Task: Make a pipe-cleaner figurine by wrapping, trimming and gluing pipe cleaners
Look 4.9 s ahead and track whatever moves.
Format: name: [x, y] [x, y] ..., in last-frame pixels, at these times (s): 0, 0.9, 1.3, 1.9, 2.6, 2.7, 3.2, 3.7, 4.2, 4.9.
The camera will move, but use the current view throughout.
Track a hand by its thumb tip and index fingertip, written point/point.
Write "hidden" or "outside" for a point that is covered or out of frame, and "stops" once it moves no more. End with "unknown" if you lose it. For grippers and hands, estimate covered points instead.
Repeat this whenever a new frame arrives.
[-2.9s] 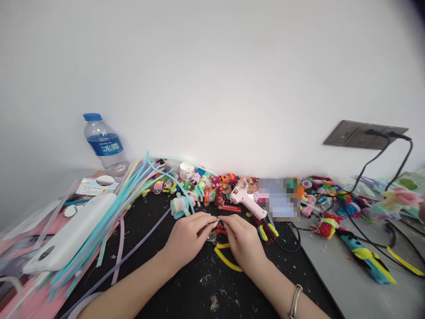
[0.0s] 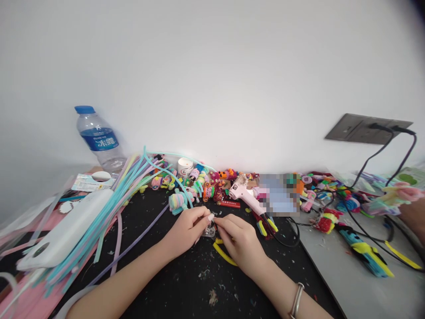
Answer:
scissors with red and yellow handles: [218, 237] [218, 237] [218, 237] [218, 237] [217, 236] [216, 236] [239, 218] [229, 227] [224, 230] [224, 231]
short light blue pipe cleaner piece: hidden hidden hidden [208, 217] [205, 214] [202, 210] [185, 202] [195, 211] stops
left hand: [213, 215]/[207, 229] [214, 216]/[205, 230] [210, 209]/[206, 225] [208, 220]/[208, 219] [203, 214]/[205, 219] [200, 209]/[202, 214] [185, 198]/[182, 197] [195, 208]/[184, 210] [198, 212]/[187, 213] [199, 213]/[189, 214]
right hand: [220, 226]/[212, 222] [219, 227]/[209, 223] [223, 225]/[217, 226] [228, 218]/[221, 215] unknown

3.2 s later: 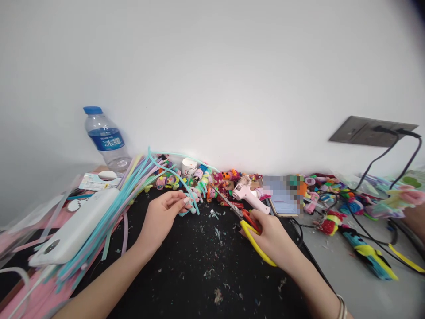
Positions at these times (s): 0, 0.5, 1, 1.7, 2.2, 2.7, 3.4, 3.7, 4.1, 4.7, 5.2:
scissors with red and yellow handles: [244, 219] [234, 228] [229, 231] [229, 232] [229, 232] [228, 231] [229, 232] [230, 232] [229, 232] [230, 233] [236, 225]
short light blue pipe cleaner piece: [190, 202] [200, 212] [200, 210] [201, 211] [201, 211] [201, 211] [202, 213] [203, 214] [204, 216] stops
left hand: [190, 198]/[187, 197] [200, 208]/[189, 210] [203, 212]/[192, 212] [204, 213]/[194, 213] [202, 215]/[196, 209] [202, 214]/[197, 209] [203, 215]/[199, 210] [204, 215]/[198, 211] [204, 216]/[198, 212] stops
right hand: [242, 226]/[255, 231] [235, 238]/[242, 239] [230, 243]/[239, 245] [230, 243]/[239, 247] [230, 243]/[239, 246] [227, 250]/[238, 242] [227, 247]/[240, 245] [229, 245]/[241, 244] [228, 244]/[239, 245] [228, 243]/[239, 251] [233, 233]/[244, 238]

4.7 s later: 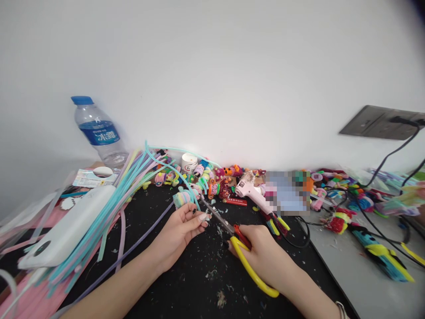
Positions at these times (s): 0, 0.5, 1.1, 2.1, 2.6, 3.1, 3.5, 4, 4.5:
scissors with red and yellow handles: [233, 232] [240, 224] [226, 235] stops
short light blue pipe cleaner piece: [208, 216] [208, 216] [205, 209] [219, 229] stops
left hand: [206, 215]/[199, 210] [206, 214]/[199, 213] [199, 211]/[193, 211] [212, 228]/[219, 229] [213, 230]/[220, 233] [213, 231]/[217, 239] [213, 230]/[220, 232] stops
right hand: [231, 243]/[243, 251] [236, 232]/[248, 238] [236, 245]/[229, 230] [233, 231]/[221, 229] [228, 232]/[219, 231] [226, 234]/[219, 236] stops

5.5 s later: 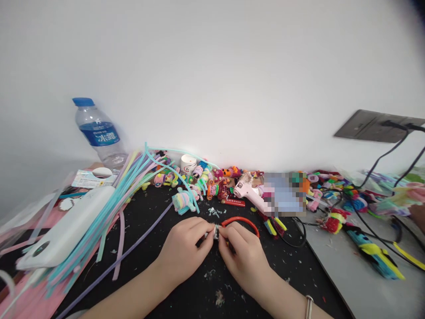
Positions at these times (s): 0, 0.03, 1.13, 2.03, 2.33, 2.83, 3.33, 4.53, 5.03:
left hand: [211, 229]/[215, 235] [211, 230]/[214, 236] [216, 225]/[215, 238] [215, 227]/[216, 239] [215, 225]/[216, 238] [210, 219]/[214, 231] [212, 218]/[210, 236] [210, 217]/[209, 227] [211, 223]/[212, 233]
right hand: [222, 235]/[217, 241] [222, 235]/[217, 241] [226, 231]/[215, 227] [224, 232]/[219, 236] [224, 231]/[219, 237] [226, 229]/[217, 227] [223, 231]/[215, 231] stops

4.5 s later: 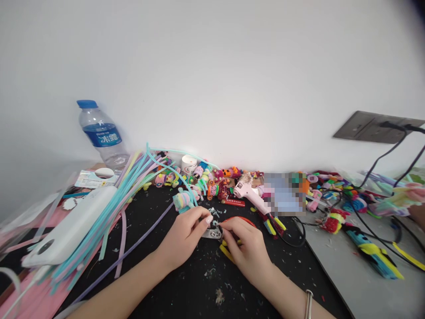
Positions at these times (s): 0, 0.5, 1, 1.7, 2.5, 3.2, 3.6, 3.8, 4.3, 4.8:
short light blue pipe cleaner piece: [216, 223] [216, 225] [215, 227] [198, 203] [198, 203] [206, 215] [207, 217] [206, 215] [208, 218] [208, 219]
left hand: [210, 217]/[209, 226] [211, 222]/[212, 233] [211, 227]/[214, 235] [195, 203]/[196, 211] [195, 203]/[198, 208] [204, 214]/[203, 217] [206, 217]/[201, 219] [207, 215]/[201, 216] [208, 220]/[206, 219] [207, 220]/[208, 218]
right hand: [225, 229]/[218, 232] [225, 230]/[217, 231] [228, 230]/[215, 228] [229, 220]/[221, 217] [215, 210]/[212, 209] [221, 213]/[214, 210] [219, 216]/[211, 211] [218, 215]/[212, 212] stops

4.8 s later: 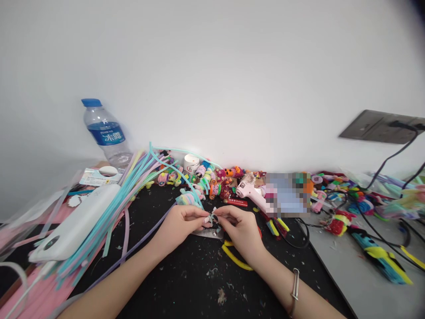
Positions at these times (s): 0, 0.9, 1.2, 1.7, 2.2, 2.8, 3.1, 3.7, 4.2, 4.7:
short light blue pipe cleaner piece: [213, 214] [212, 215] [211, 216] [211, 217] [209, 217] [209, 233] [209, 231] [209, 235] [205, 230] [208, 228]
short light blue pipe cleaner piece: [211, 218] [209, 219] [209, 218] [209, 217] [207, 216] [207, 231] [207, 230] [207, 235] [204, 229] [206, 227]
left hand: [210, 219]/[210, 217] [212, 218]/[209, 221] [212, 217]/[210, 221] [211, 215]/[208, 218] [207, 212]/[206, 217] [209, 228]/[206, 234] [209, 227]/[207, 233] [209, 233]/[205, 238] [207, 223]/[202, 231] [211, 220]/[205, 231]
right hand: [219, 217]/[213, 215] [215, 216]/[215, 209] [215, 217]/[214, 208] [215, 219]/[211, 222] [216, 218]/[213, 221] [214, 232]/[217, 236] [214, 231]/[216, 234] [213, 234]/[215, 237] [211, 230]/[211, 236] [213, 228]/[212, 236]

